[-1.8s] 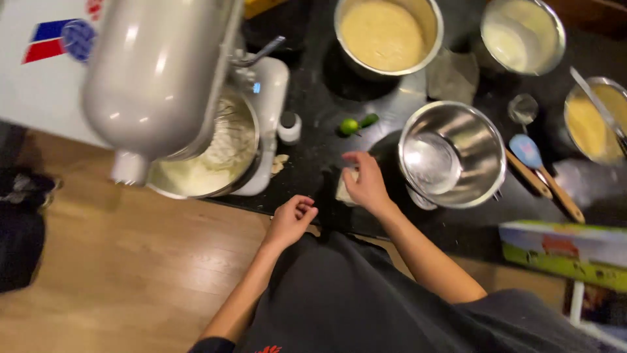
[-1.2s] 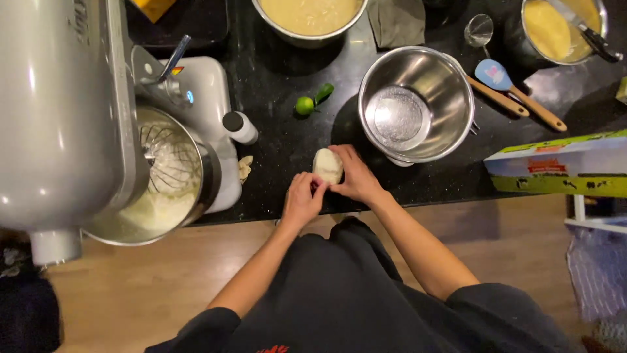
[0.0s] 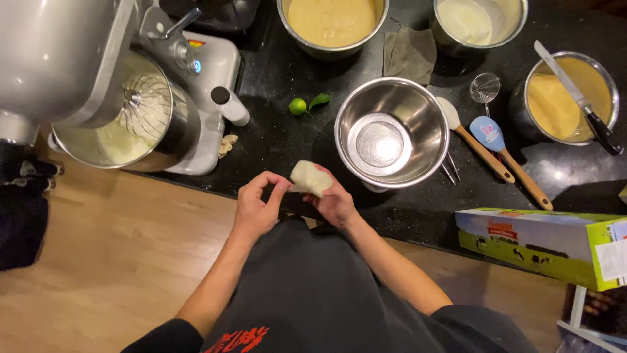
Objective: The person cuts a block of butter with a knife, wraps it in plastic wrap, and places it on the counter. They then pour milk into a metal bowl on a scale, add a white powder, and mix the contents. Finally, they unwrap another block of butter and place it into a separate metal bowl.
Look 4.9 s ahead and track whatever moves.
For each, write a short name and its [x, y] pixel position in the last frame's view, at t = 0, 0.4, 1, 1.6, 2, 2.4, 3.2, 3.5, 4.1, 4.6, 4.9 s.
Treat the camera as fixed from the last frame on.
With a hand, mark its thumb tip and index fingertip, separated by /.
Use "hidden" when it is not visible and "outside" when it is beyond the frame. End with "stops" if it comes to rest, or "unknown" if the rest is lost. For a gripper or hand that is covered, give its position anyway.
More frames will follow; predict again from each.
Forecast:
white block of butter: [312, 177] [284, 184] [275, 176] [286, 172] [285, 164] [326, 140] [320, 158] [330, 163] [326, 172] [321, 164] [323, 153]
clear plastic wrap: [306, 181] [281, 186] [256, 179] [265, 180] [275, 176] [288, 162] [316, 187] [320, 189] [333, 187] [333, 173] [326, 173]
left hand: [284, 180]/[287, 188] [278, 185]/[279, 193] [219, 163]/[215, 166] [248, 198]/[237, 145] [265, 164]/[261, 170] [242, 156]/[249, 176] [309, 151]/[327, 165] [312, 142]/[329, 166] [278, 135]/[340, 144] [273, 128]/[331, 138] [293, 127]/[323, 147]
right hand: [321, 192]/[311, 166] [293, 158]/[271, 168] [290, 155]/[276, 151] [294, 153]/[283, 156] [306, 145]/[279, 153] [344, 137]/[322, 127] [329, 159]/[331, 137] [351, 151]/[350, 151] [364, 143]/[356, 144] [349, 153]/[354, 148] [334, 158]/[336, 160]

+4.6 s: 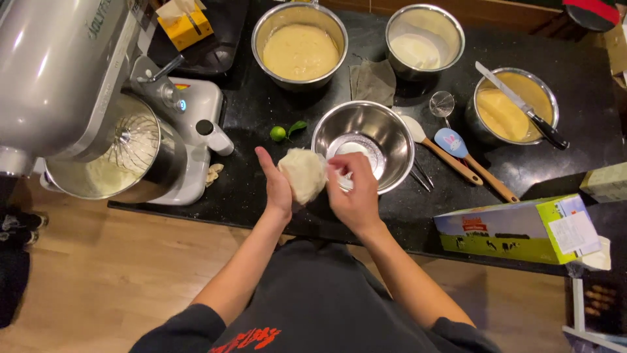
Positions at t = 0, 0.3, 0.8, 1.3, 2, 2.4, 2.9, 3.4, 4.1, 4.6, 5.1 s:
white block of butter: [303, 175] [305, 167] [325, 174] [365, 150] [357, 163] [355, 165] [358, 165] [354, 159] [350, 175] stops
clear plastic wrap: [313, 180] [308, 183] [325, 182] [351, 171] [356, 155] [356, 154] [358, 152] [357, 149] [368, 143] [342, 130] [337, 138]
left hand: [257, 146]/[311, 153] [276, 146]/[306, 164] [322, 151]/[314, 178] [338, 161]/[325, 178] [364, 169]/[362, 138] [355, 161]/[361, 157] [354, 155]/[354, 159] [354, 136]/[344, 148] [364, 133]/[351, 142] [333, 129]/[336, 131] [322, 132]/[327, 120]
right hand: [328, 164]/[332, 159] [315, 170]/[318, 173] [338, 174]/[338, 184] [387, 150]/[381, 161] [365, 143]/[366, 155] [362, 147]/[359, 159] [365, 146]/[360, 155] [405, 145]/[419, 151] [397, 160]/[412, 166] [405, 159]/[419, 163] [396, 165]/[403, 168]

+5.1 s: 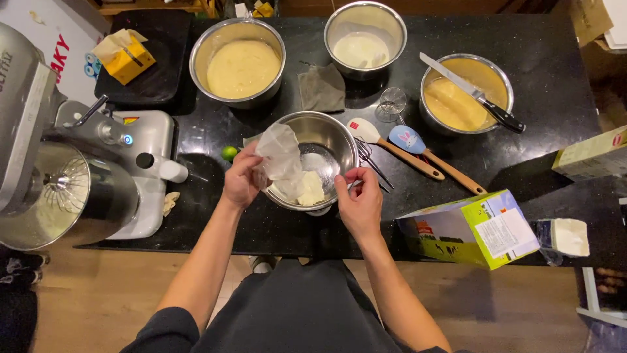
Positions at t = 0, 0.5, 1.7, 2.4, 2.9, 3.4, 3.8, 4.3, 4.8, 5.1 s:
clear plastic wrap: [279, 157] [275, 140] [266, 144] [258, 149] [260, 151] [260, 154] [260, 155] [260, 155] [271, 156] [272, 159]
left hand: [261, 153]/[266, 140] [264, 129]/[267, 131] [260, 146]/[262, 136] [244, 152]/[245, 143] [244, 155]/[245, 143] [245, 157]/[246, 144] [245, 159]/[248, 146] [246, 159]/[248, 146] [259, 159]/[256, 145] [262, 160]/[259, 146]
right hand: [338, 178]/[348, 179] [328, 181]/[333, 179] [276, 147]/[279, 142] [326, 185]/[334, 183] [324, 185]/[333, 183] [323, 183]/[329, 180] [322, 182]/[328, 181] [330, 165]/[332, 170] [280, 134]/[281, 133] [280, 143]/[278, 141]

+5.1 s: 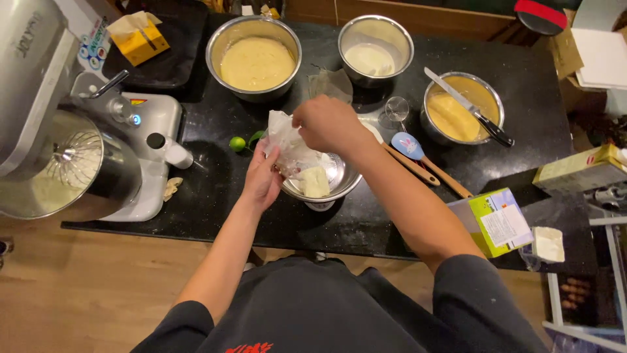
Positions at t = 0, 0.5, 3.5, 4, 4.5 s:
clear plastic wrap: [289, 145] [272, 132] hidden hidden hidden
yellow tissue pack: [140, 41] [140, 41] [140, 41] [140, 64] [141, 88]
left hand: [277, 147]/[274, 134] [260, 140]/[253, 130] [114, 10]/[115, 9] unknown
right hand: [302, 129]/[300, 127] [321, 132]/[323, 122] [339, 173]/[339, 171] [353, 185]/[349, 184] [344, 203]/[341, 197]

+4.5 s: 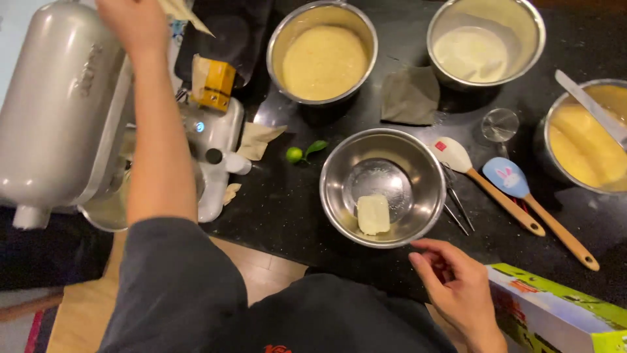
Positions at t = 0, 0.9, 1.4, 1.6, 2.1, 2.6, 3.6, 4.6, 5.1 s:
beige paper tissue: hidden [335, 298] [315, 286] [318, 305] [313, 292] [409, 302] [417, 292] [439, 286] [487, 286]
long green and blue box with cow pictures: [560, 314] [560, 314] [560, 314] [560, 314] [560, 314] [565, 320] [554, 306] [576, 328] [576, 328]
long serrated knife with black handle: [602, 116] [602, 116] [602, 116] [602, 116] [602, 116] [602, 116] [602, 116] [580, 170] [481, 256]
right hand: [413, 257]/[411, 247] [326, 263]/[319, 272] [337, 303]/[343, 275] [327, 295]/[330, 291] [385, 325]/[397, 306] [505, 334]/[608, 343] [510, 319]/[527, 301] [589, 247]/[605, 240] [517, 323]/[522, 322]

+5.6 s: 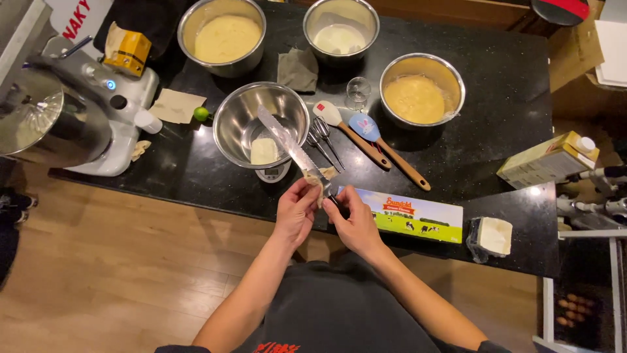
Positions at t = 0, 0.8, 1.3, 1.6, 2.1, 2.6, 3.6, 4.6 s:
beige paper tissue: [318, 182] [259, 183] [229, 183] [296, 192] [284, 194] [256, 210] hidden [158, 148]
long serrated knife with black handle: [304, 161] [294, 206] [320, 216] [315, 182] [299, 185] [257, 206] [242, 213] [410, 211]
left hand: [319, 188]/[314, 178] [267, 175]/[262, 176] [233, 173]/[226, 175] [306, 184]/[299, 183] [295, 197]/[294, 190] [264, 201]/[257, 201] [155, 151]/[147, 148] [348, 240]/[356, 188]
right hand: [324, 202]/[335, 208] [321, 235]/[335, 234] [354, 244]/[360, 256] [344, 209]/[325, 231] [323, 202]/[307, 227] [278, 224]/[273, 243] [255, 257]/[264, 263] [390, 245]/[395, 253]

